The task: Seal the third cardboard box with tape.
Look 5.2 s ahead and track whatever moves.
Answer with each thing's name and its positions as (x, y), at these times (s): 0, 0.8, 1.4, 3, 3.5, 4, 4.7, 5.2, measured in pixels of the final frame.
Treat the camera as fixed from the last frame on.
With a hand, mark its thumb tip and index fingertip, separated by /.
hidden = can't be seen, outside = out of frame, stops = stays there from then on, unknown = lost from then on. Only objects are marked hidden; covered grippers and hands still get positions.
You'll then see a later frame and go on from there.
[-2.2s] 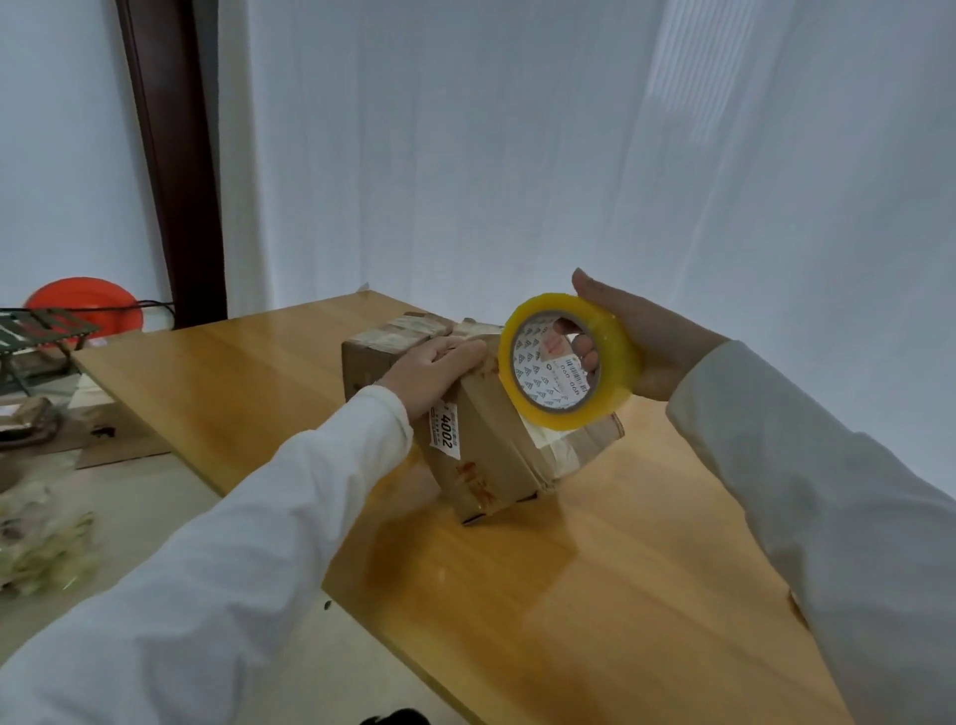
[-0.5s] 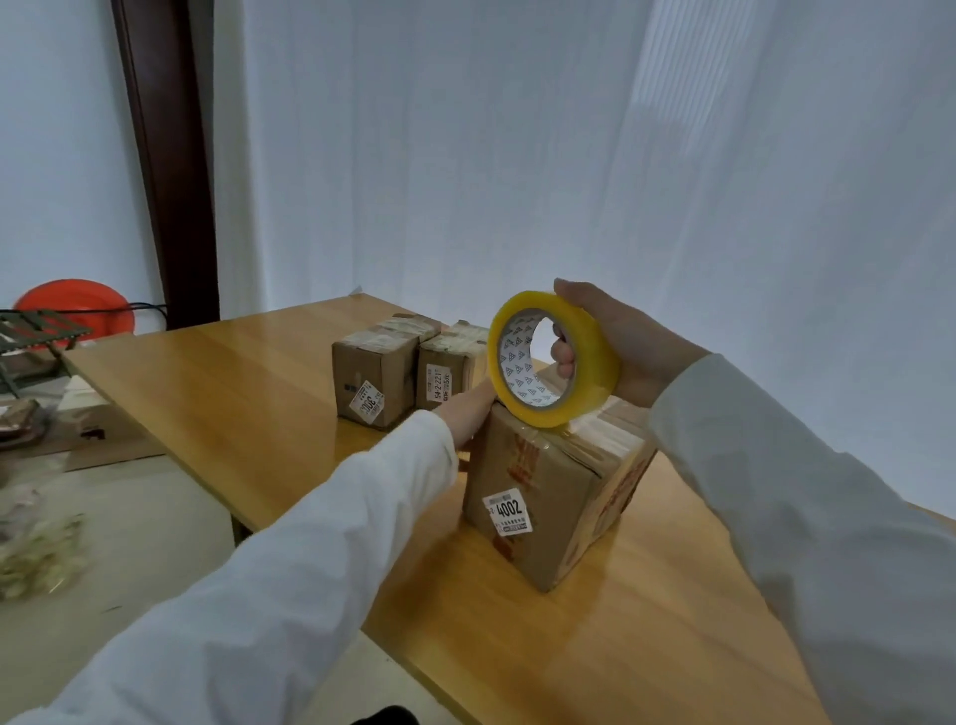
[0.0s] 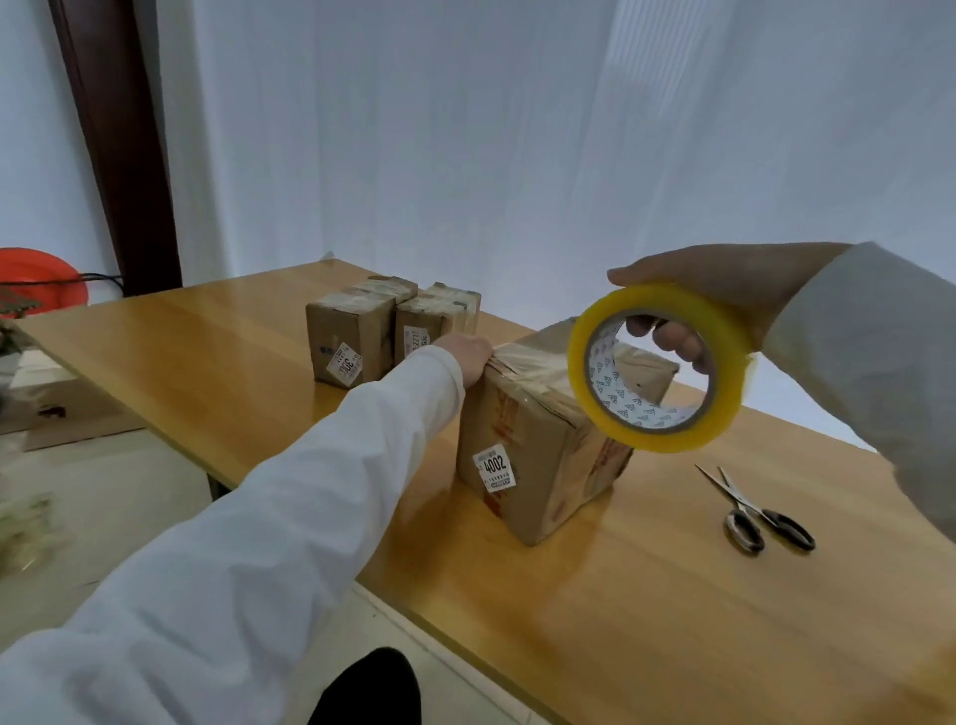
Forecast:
large cardboard box labeled 4002: (539, 428) (549, 422) (529, 408) (487, 400) (506, 402) (517, 395) (497, 408) (495, 408)
yellow roll of packing tape: (601, 356) (727, 484) (739, 500) hidden (602, 436) (644, 446) (682, 450) (677, 450)
black-handled scissors: (751, 511) (751, 511) (751, 511) (751, 511) (751, 511) (751, 511) (751, 511) (765, 491)

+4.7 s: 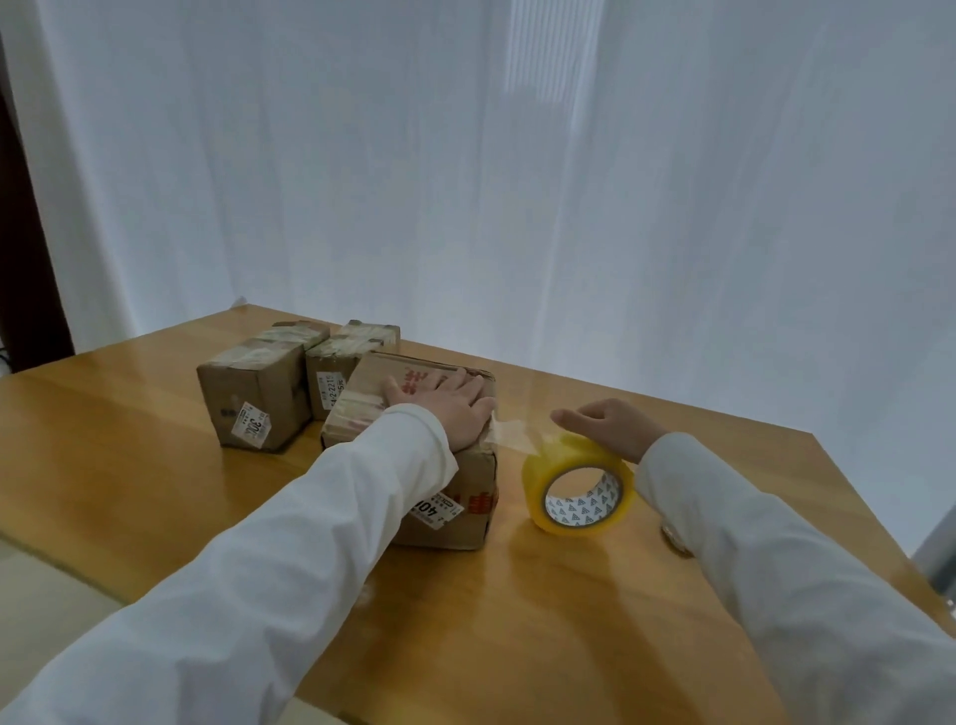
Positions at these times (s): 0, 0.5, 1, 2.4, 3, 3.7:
yellow roll of packing tape: (578, 486) (573, 486) (573, 486) (573, 486) (573, 486) (570, 445)
black-handled scissors: (675, 535) (686, 503) (696, 474) (541, 491) (653, 498) (646, 504)
left hand: (487, 394)/(479, 374) (479, 390)/(475, 371) (477, 391)/(475, 372) (516, 401)/(478, 377) (490, 449)/(474, 401) (569, 420)/(556, 368)

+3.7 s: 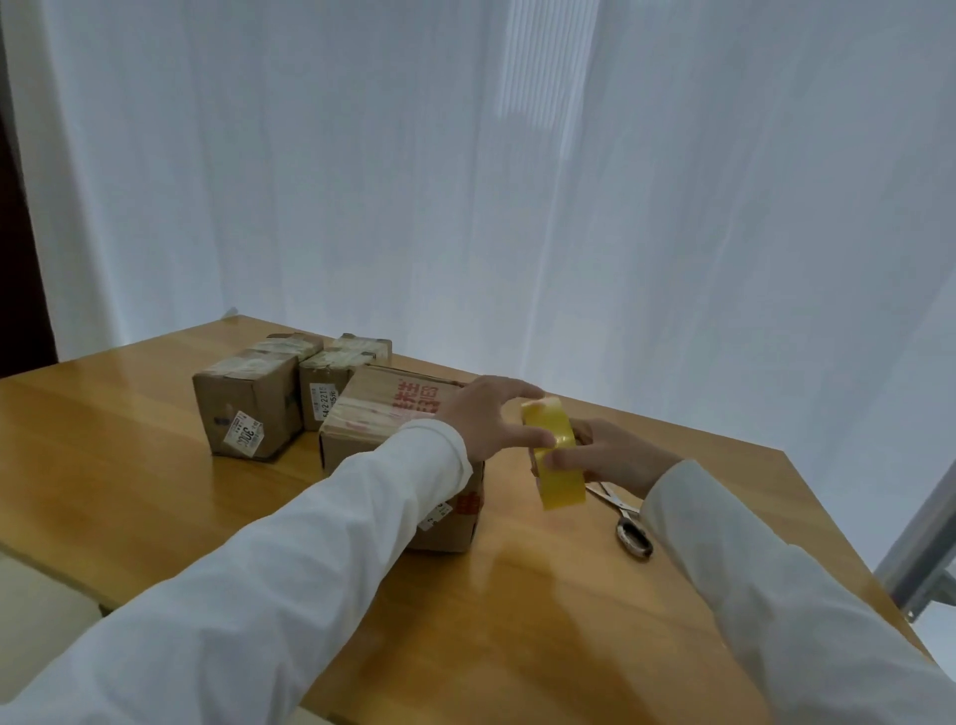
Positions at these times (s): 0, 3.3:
yellow roll of packing tape: (554, 453) (423, 349)
left hand: (553, 433)/(542, 384) (330, 361)/(344, 392)
right hand: (540, 461)/(529, 445) (399, 356)/(439, 358)

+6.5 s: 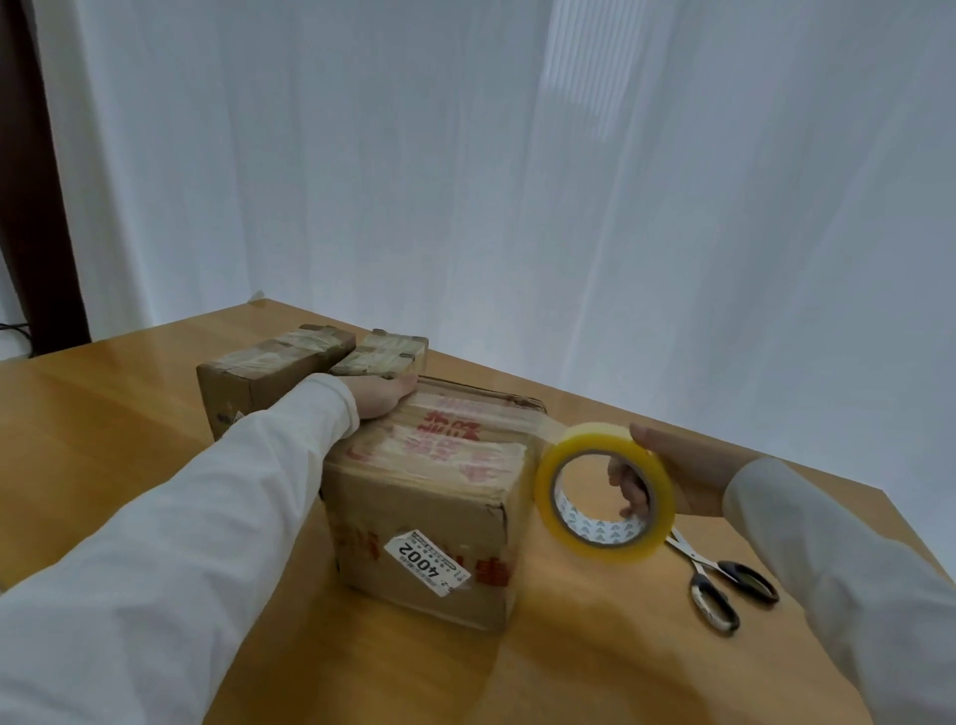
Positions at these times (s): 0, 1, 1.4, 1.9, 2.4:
large cardboard box labeled 4002: (436, 499) (369, 472) (372, 478) (389, 495) (399, 494)
yellow roll of packing tape: (603, 493) (428, 337) (424, 341) (544, 410) (551, 500)
left hand: (418, 372)/(380, 392) (388, 338)/(367, 385) (376, 335)/(349, 355) (393, 350)/(350, 364) (397, 352)/(351, 376)
right hand: (605, 424)/(610, 489) (438, 260)/(428, 319) (401, 260)/(403, 316) (481, 342)/(508, 395) (496, 436)/(527, 480)

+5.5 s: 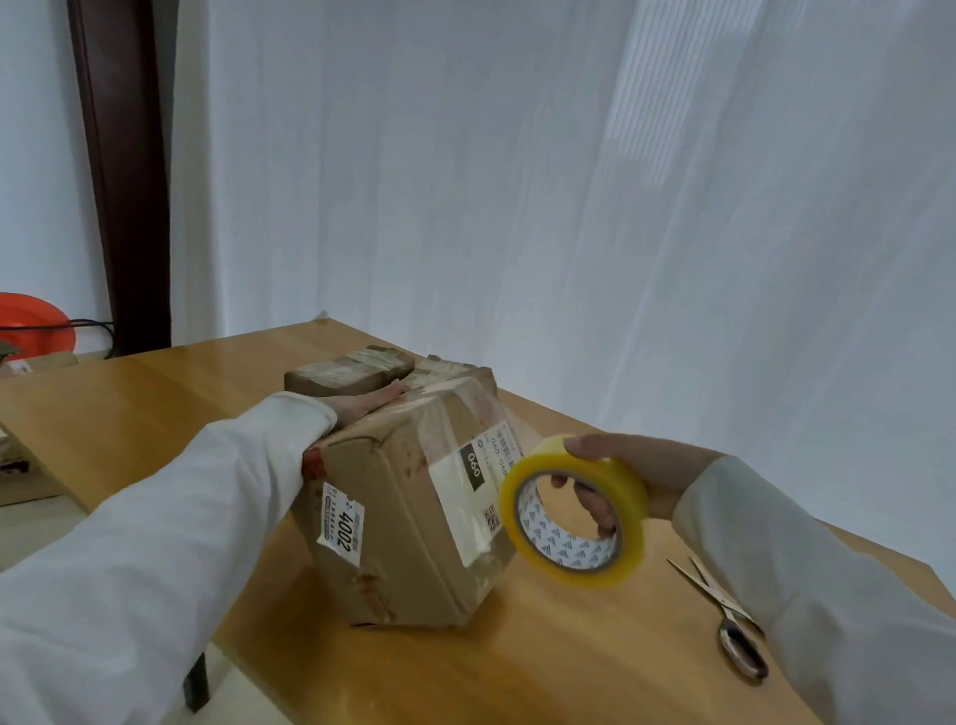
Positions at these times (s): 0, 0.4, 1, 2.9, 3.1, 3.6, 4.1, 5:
large cardboard box labeled 4002: hidden (381, 486) (370, 486) (405, 535) (410, 534) (402, 523) (404, 523) (395, 518)
yellow roll of packing tape: (572, 513) (531, 459) (483, 420) (448, 398) (444, 396) (556, 465) (531, 574) (534, 525)
right hand: (556, 453)/(558, 491) (495, 385)/(502, 438) (483, 352)/(473, 412) (428, 327)/(441, 384) (423, 327)/(438, 382) (502, 382)/(541, 432) (483, 484)/(518, 546) (535, 473)/(531, 510)

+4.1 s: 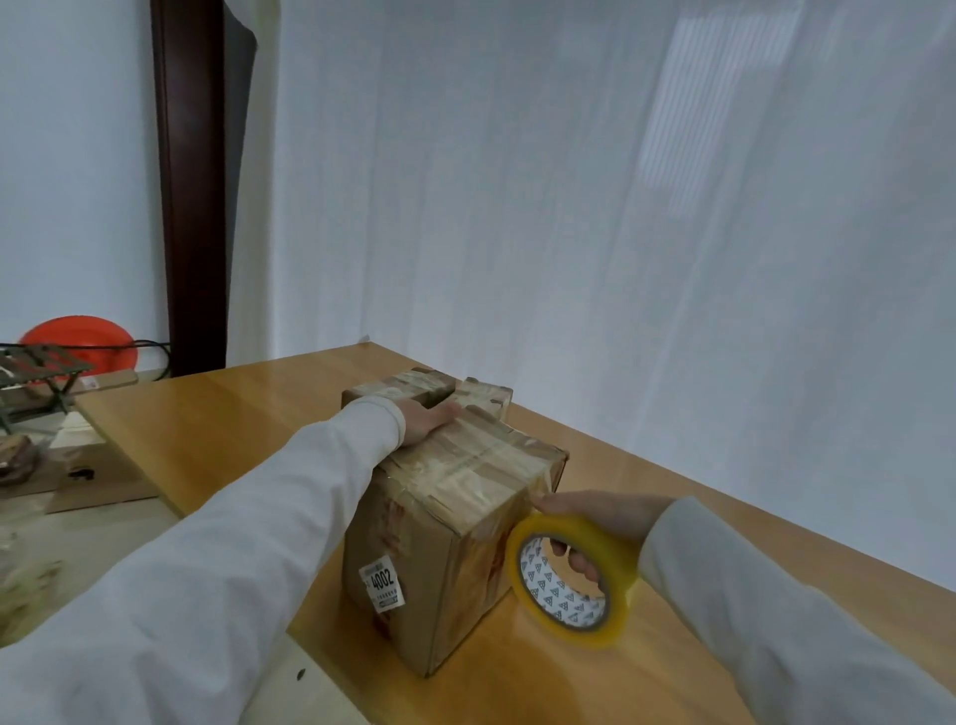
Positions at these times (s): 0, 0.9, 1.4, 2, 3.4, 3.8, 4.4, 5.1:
large cardboard box labeled 4002: (448, 531) (441, 526) (443, 526) (448, 533) (452, 530) (449, 524) (416, 527) (422, 521)
yellow roll of packing tape: (571, 578) (573, 533) (507, 426) (511, 441) (581, 607) (588, 568) (469, 390) (564, 567)
left hand: (467, 403)/(418, 425) (458, 422)/(393, 422) (445, 394)/(422, 401) (442, 410)/(403, 427) (455, 411)/(409, 447) (440, 411)/(393, 429) (441, 387)/(410, 427) (452, 393)/(417, 399)
right hand: (525, 494)/(558, 552) (574, 484)/(569, 520) (499, 355)/(497, 404) (487, 375)/(502, 416) (531, 524)/(563, 581) (559, 502)/(562, 546) (464, 318)/(467, 374) (529, 490)/(561, 536)

